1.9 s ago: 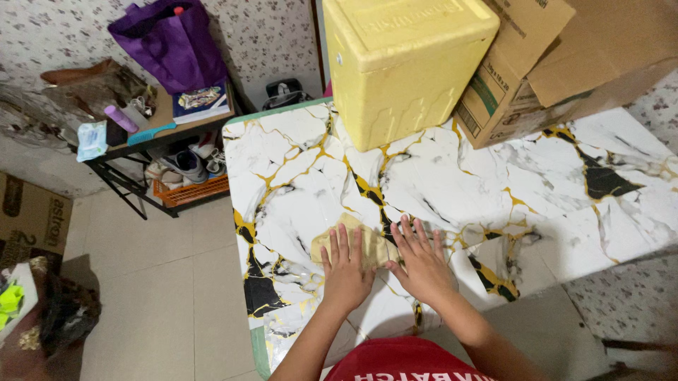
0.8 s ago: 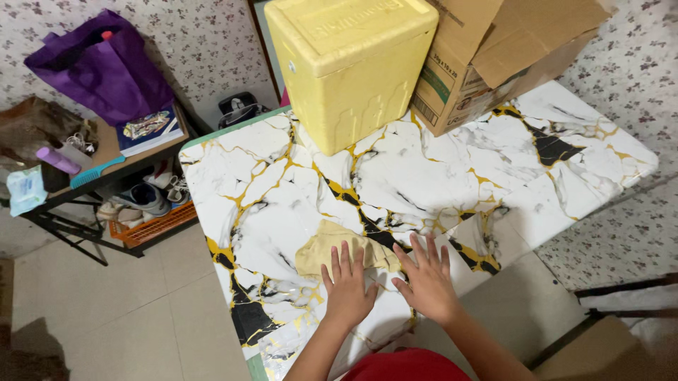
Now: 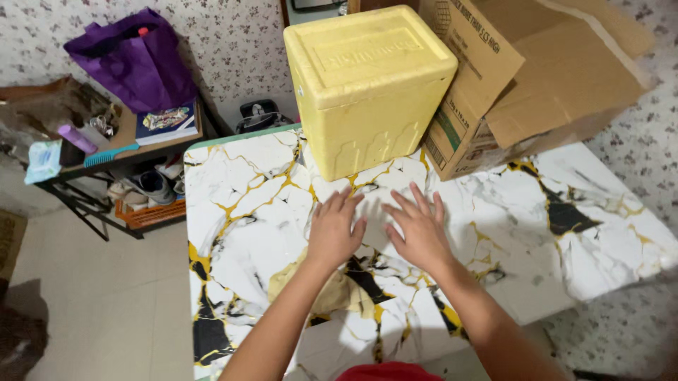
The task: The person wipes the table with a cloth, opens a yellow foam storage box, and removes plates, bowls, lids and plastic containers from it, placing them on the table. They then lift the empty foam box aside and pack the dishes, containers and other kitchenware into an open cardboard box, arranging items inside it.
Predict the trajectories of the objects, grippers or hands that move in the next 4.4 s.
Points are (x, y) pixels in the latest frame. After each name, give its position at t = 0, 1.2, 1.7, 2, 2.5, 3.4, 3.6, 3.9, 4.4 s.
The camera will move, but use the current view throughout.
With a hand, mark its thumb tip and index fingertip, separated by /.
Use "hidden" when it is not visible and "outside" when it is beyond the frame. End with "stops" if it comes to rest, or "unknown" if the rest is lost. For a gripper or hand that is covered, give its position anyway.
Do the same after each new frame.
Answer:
yellow foam lid: (369, 53) (371, 57) (372, 59) (379, 74) (395, 99) (313, 135) (293, 138) (257, 146) (210, 164)
left hand: (364, 220)/(360, 195) (334, 104)/(323, 92) (332, 110)/(321, 98) (342, 117)/(321, 107) (335, 104)/(310, 97) (258, 167)/(221, 153) (257, 183)/(220, 169) (274, 194)/(253, 160) (237, 192)/(240, 172)
right hand: (388, 228)/(384, 207) (423, 85)/(444, 66) (419, 99)/(447, 70) (428, 113)/(458, 83) (436, 115)/(451, 93) (369, 157)/(382, 128) (342, 165)/(352, 137) (293, 173)/(292, 145) (317, 189)/(292, 167)

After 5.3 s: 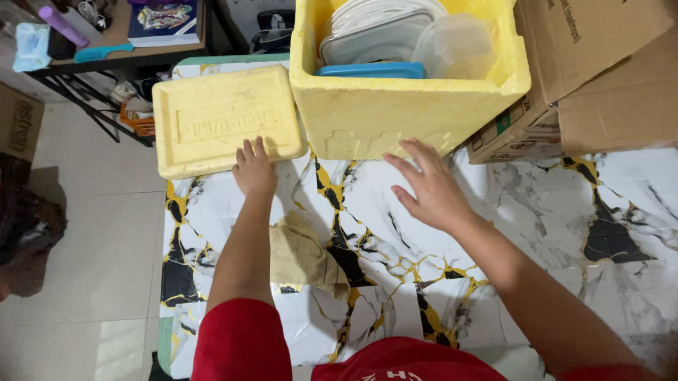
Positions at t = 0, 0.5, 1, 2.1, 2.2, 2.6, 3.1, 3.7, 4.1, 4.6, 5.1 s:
yellow foam box: (405, 79) (405, 79) (417, 82) (486, 188) stops
yellow foam lid: (228, 121) (279, 138) stops
clear plastic container: (456, 49) (456, 49) (456, 49) (456, 49) (514, 168) (530, 163) (553, 132) (347, 217) (288, 245) (279, 266) (275, 267)
left hand: (272, 163)/(258, 136) (386, 105)/(372, 63) (403, 102)/(390, 88) (531, 211)/(509, 198) (560, 196)/(539, 168) (552, 201)/(558, 124) (645, 224)/(677, 119) (419, 322)/(466, 350) (350, 309)/(344, 322) (309, 306)/(304, 300) (311, 292)/(287, 296)
right hand: (393, 187)/(387, 155) (429, 116)/(444, 69) (439, 107)/(455, 84) (566, 218)/(553, 196) (602, 181)/(598, 150) (606, 179)/(625, 132) (600, 204)/outside (502, 333)/(499, 247) (401, 343)/(375, 296) (357, 311)/(335, 288) (331, 299)/(312, 279)

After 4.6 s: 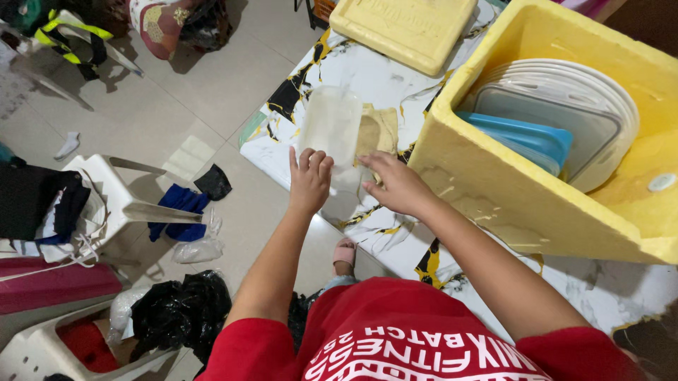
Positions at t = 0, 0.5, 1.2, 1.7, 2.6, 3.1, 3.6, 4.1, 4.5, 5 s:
clear plastic container: (331, 127) (325, 135) (336, 65) stops
container with blue lid: (519, 142) (519, 142) (519, 142) (519, 142) (534, 149) (637, 168) (558, 142) (324, 131) (307, 149) (307, 143)
left hand: (330, 170)/(330, 159) (336, 172)/(318, 162) (330, 104)/(325, 100) (383, 96)/(376, 81) (533, 162)/(570, 130) (625, 151)/(669, 128) (552, 200)/(519, 97) (312, 166)/(280, 139) (291, 161)/(277, 145) (282, 146)/(271, 139)
right hand: (363, 185)/(360, 157) (349, 177)/(346, 153) (359, 154)/(363, 135) (373, 166)/(370, 149) (626, 182)/(639, 161) (617, 191)/(662, 159) (578, 167)/(583, 166) (361, 199)/(343, 166) (363, 186)/(349, 157) (363, 178)/(356, 149)

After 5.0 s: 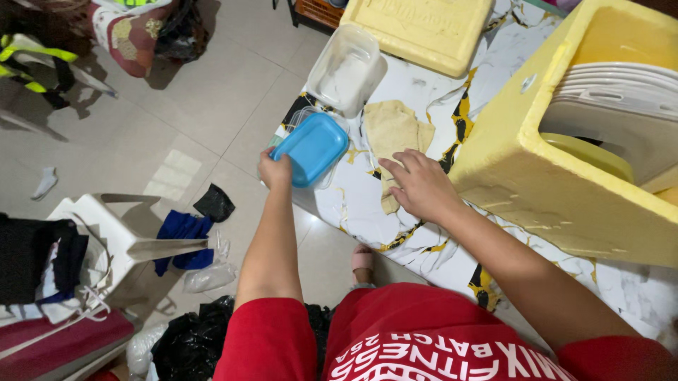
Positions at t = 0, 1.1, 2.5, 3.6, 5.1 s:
olive green round lid: (588, 157) (579, 170) (609, 135) (442, 66) (305, 137)
clear lid with handle: (617, 129) (617, 129) (672, 82) (636, 102) (636, 102)
left hand: (284, 156)/(271, 149) (627, 187)/(643, 163) outside/(666, 97) (331, 42)/outside (306, 144)/(255, 131)
right hand: (392, 190)/(383, 160) outside (642, 157)/outside (593, 172)/(603, 146) (370, 178)/(360, 152)

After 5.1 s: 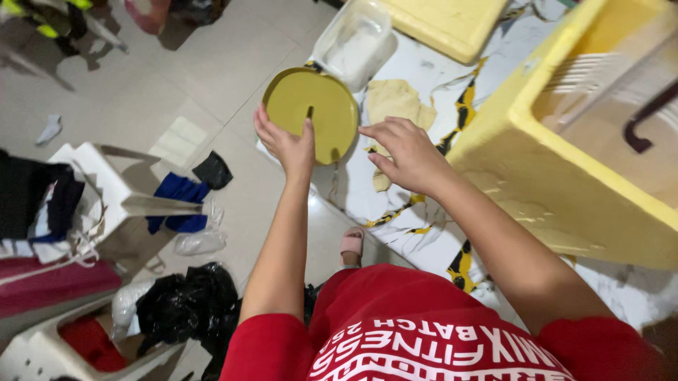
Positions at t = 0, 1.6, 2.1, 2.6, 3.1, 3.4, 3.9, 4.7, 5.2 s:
yellow foam box: (588, 138) (588, 138) (588, 138) (588, 138) (588, 138) (588, 138) (588, 138) (566, 209) (603, 131)
olive green round lid: (309, 115) (314, 95) stops
clear lid with handle: (636, 106) hidden hidden outside outside outside stops
stack of white plates: (593, 90) (593, 90) (593, 90) (593, 90) (593, 90) (593, 90) (586, 97) (521, 195) (542, 153)
right hand: (371, 157)/(363, 130) (523, 89)/(598, 17) (418, 96)/(474, 20) (410, 105)/(459, 44) (405, 104)/(449, 47) (395, 134)/(412, 72) (604, 140)/(635, 98) (488, 253)/(532, 197) (547, 207)/(616, 131)

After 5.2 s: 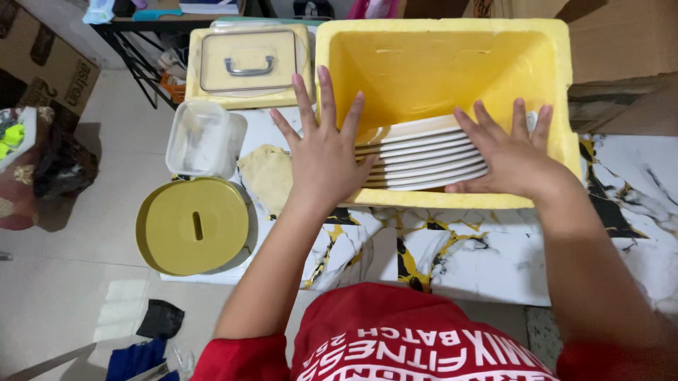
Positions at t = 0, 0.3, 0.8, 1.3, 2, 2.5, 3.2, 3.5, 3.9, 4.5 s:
yellow foam box: (445, 119) (437, 115) (433, 119) (433, 119) (443, 125) (433, 128) (458, 166) (524, 162) (620, 150) (604, 148)
stack of white plates: (418, 155) (416, 151) (415, 149) (422, 151) (446, 151) (439, 158) (441, 197) (441, 197) (441, 197) (568, 176)
left hand: (377, 163)/(361, 97) (378, 159)/(361, 94) (380, 155)/(362, 94) (428, 133)/(420, 122) (428, 114)/(417, 116) (423, 136)/(416, 129) (347, 122)/(364, 94) (413, 126)/(432, 98) (525, 124)/(532, 93) (611, 156)/(593, 135)
right hand: (449, 196)/(456, 111) (448, 193)/(453, 112) (450, 182)/(450, 113) (461, 177)/(448, 110) (527, 117)/(557, 57) (536, 154)/(542, 110) (561, 206)/(566, 170) (637, 191)/(647, 154) outside outside

